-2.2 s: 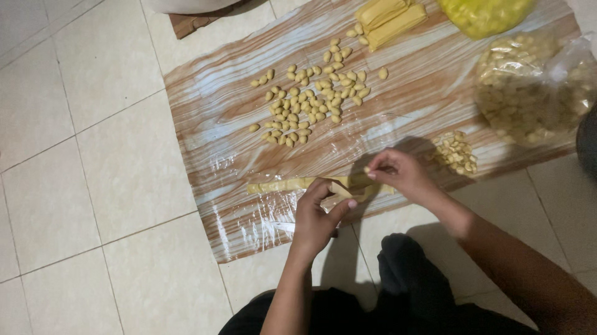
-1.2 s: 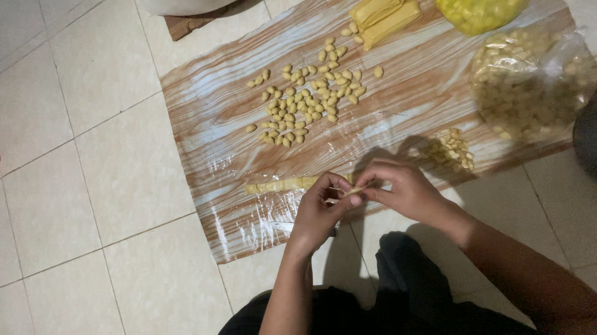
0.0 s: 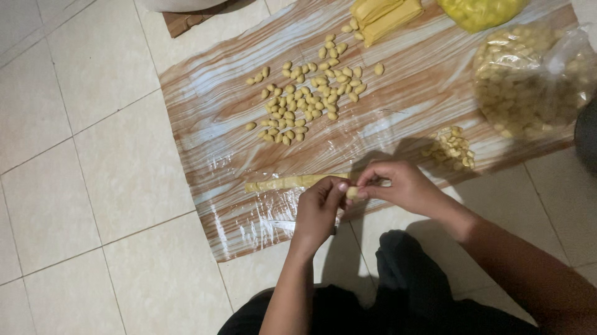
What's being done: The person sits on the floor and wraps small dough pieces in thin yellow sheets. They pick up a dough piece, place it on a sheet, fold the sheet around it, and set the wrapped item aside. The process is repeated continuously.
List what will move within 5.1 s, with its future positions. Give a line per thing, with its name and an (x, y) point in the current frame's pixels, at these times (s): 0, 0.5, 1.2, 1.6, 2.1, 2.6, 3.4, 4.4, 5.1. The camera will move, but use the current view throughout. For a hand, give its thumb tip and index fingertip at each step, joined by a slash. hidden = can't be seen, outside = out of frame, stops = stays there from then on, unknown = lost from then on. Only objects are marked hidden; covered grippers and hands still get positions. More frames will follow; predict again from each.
short yellow dough strip: (351, 192) (357, 188) (338, 175) (350, 192) (358, 190) (361, 184) (367, 184) (331, 180) (350, 201)
small dough piece: hidden hidden (353, 179) (350, 191) (360, 190) (366, 186) (356, 94) stops
small dough piece: hidden hidden hidden hidden hidden hidden hidden (351, 184) (350, 201)
left hand: (349, 187)/(351, 187) (361, 200)/(358, 190) (354, 185)/(342, 178) (356, 194)/(356, 185) (359, 197)/(356, 189) (359, 187)/(359, 180) (366, 187)/(360, 188) (348, 188)/(337, 181) (349, 192)/(346, 187)
right hand: (360, 196)/(358, 189) (381, 163)/(380, 161) (359, 185)/(356, 178) (358, 198)/(347, 180) (365, 197)/(365, 191) (369, 197)/(370, 189) (440, 129)/(441, 129) (356, 189)/(352, 186) (360, 206)/(355, 192)

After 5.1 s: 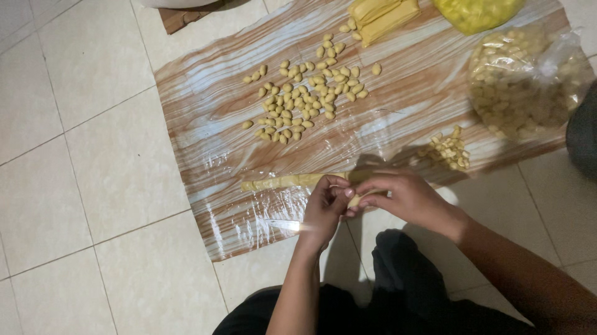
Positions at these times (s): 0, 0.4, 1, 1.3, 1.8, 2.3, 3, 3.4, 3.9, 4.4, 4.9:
long yellow dough strip: (294, 180) (294, 180) (294, 180) (294, 180) (294, 180) (294, 180) (294, 180) (294, 180) (291, 177) (296, 175) (229, 179)
short yellow dough strip: (354, 200) (360, 193) (366, 199) (367, 197) (365, 193) hidden hidden hidden hidden hidden hidden
small dough piece: (354, 200) (360, 193) (366, 199) (367, 197) (365, 193) (365, 147) hidden hidden hidden hidden hidden
left hand: (353, 191)/(349, 187) (361, 196)/(361, 183) (365, 199)/(362, 192) (363, 197)/(364, 187) (363, 197)/(364, 184) (335, 191)/(335, 179) (241, 211)/(242, 206) (256, 186)/(249, 180) (290, 176)/(284, 174) (290, 178)/(288, 175) (171, 197)/(177, 187)
right hand: (364, 205)/(359, 191) (368, 195)/(363, 182) (373, 206)/(368, 194) (376, 204)/(373, 193) (374, 200)/(373, 187) (365, 154)/(360, 143) (413, 184)/(410, 177) (429, 204)/(426, 196) (420, 214)/(420, 207) (423, 214)/(419, 206) (427, 214)/(424, 205)

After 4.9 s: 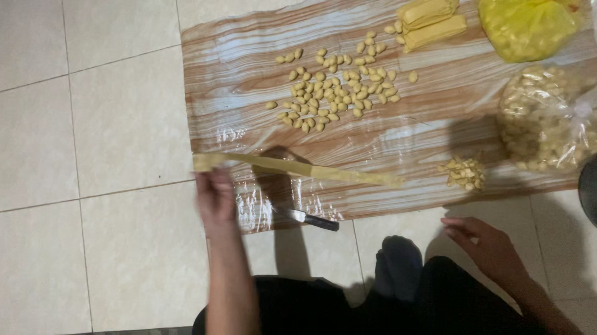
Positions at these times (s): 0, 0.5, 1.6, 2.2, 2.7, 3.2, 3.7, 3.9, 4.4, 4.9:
long yellow dough strip: (261, 162) (163, 174) (383, 173) (369, 176) (361, 175) (359, 177) (354, 176) (359, 174) (364, 174) (341, 176)
small dough piece: hidden hidden hidden (405, 197) (395, 199) (387, 216) (402, 215) (400, 208) (404, 210) (409, 199)
left hand: (192, 170)/(199, 161) outside (391, 229)/(383, 199) (419, 232)/(409, 199) (396, 215)/(388, 199) (392, 210)/(385, 202) (401, 213)/(397, 187) (404, 210)/(398, 188) (410, 210)/(406, 203) (407, 209)/(414, 182)
right hand: (449, 233)/(445, 223) (462, 213)/(460, 205) (440, 193)/(441, 187) (408, 198)/(409, 191) (394, 211)/(400, 190) (394, 222)/(392, 210) (410, 223)/(397, 183) (402, 222)/(399, 203) (411, 217)/(412, 208) (414, 208)/(412, 199)

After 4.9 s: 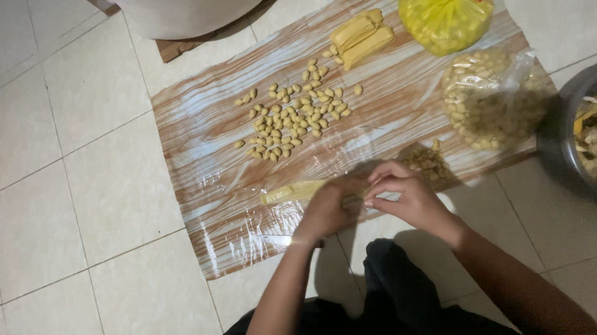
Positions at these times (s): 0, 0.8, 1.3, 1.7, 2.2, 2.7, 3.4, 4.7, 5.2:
long yellow dough strip: (303, 190) (315, 181) (322, 180) (311, 182) (318, 181) (306, 182) (311, 183) (347, 183) (327, 185)
small dough piece: hidden (427, 169) (362, 190) (344, 205) (347, 216) (342, 214) (349, 197) (325, 152) (318, 142)
left hand: (365, 208)/(366, 182) (323, 198)/(325, 196) (365, 207)/(356, 199) (348, 211)/(346, 202) (346, 220)/(341, 215) (336, 213)/(328, 195) (343, 196)/(347, 190) (356, 238)/(349, 225) (325, 205)/(307, 190)
right hand: (368, 206)/(365, 198) (431, 175)/(427, 167) (369, 185)/(365, 183) (349, 212)/(342, 188) (351, 225)/(351, 214) (350, 223)/(340, 208) (353, 209)/(355, 205) (340, 157)/(333, 145) (341, 206)/(336, 198)

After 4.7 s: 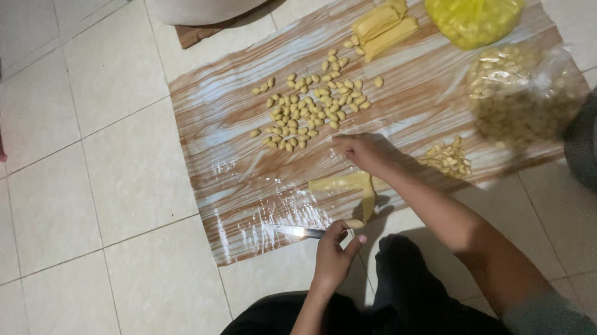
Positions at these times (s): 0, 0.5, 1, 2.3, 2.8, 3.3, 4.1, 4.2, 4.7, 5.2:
long yellow dough strip: (356, 181) (337, 184) (341, 187) (344, 187) (347, 187) (359, 187) (364, 182) (364, 183) (323, 189) (324, 189)
small dough piece: hidden (342, 196) (356, 215) (361, 208) (380, 175) hidden hidden hidden hidden hidden
small dough piece: hidden hidden hidden hidden hidden hidden (402, 165) (397, 170) (376, 177) (352, 198)
left hand: (365, 238)/(358, 225) (334, 205)/(316, 189) (355, 215)/(350, 206) (358, 209)/(357, 205) (366, 214)/(361, 212) (343, 200)/(336, 186) (340, 168)/(336, 155) (340, 170)/(337, 159) (379, 206)/(370, 192) (360, 207)/(356, 193)
right hand: (349, 154)/(342, 142) (350, 205)/(345, 197) (356, 228)/(357, 208) (367, 218)/(365, 211) (388, 181)/(382, 178) (422, 148)/(421, 145) (404, 170)/(406, 161) (399, 175)/(401, 166) (381, 182)/(383, 175) (359, 206)/(358, 189)

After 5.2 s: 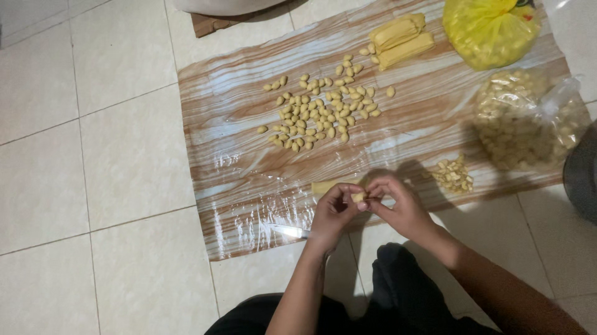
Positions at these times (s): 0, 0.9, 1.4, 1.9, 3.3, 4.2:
long yellow dough strip: (332, 185) (336, 186) (346, 187) (362, 191) (338, 191) (324, 188)
small dough piece: (359, 196) (361, 203) (357, 212) (376, 195) hidden hidden
left hand: (367, 205)/(363, 192) (363, 209)/(361, 197) (354, 203)/(351, 194) (367, 176)/(369, 173) (359, 206)/(355, 194) (361, 211)/(360, 195)
right hand: (365, 205)/(365, 188) (367, 211)/(363, 197) (368, 221)/(361, 203) (375, 202)/(379, 200) (354, 204)/(359, 185) (362, 208)/(357, 197)

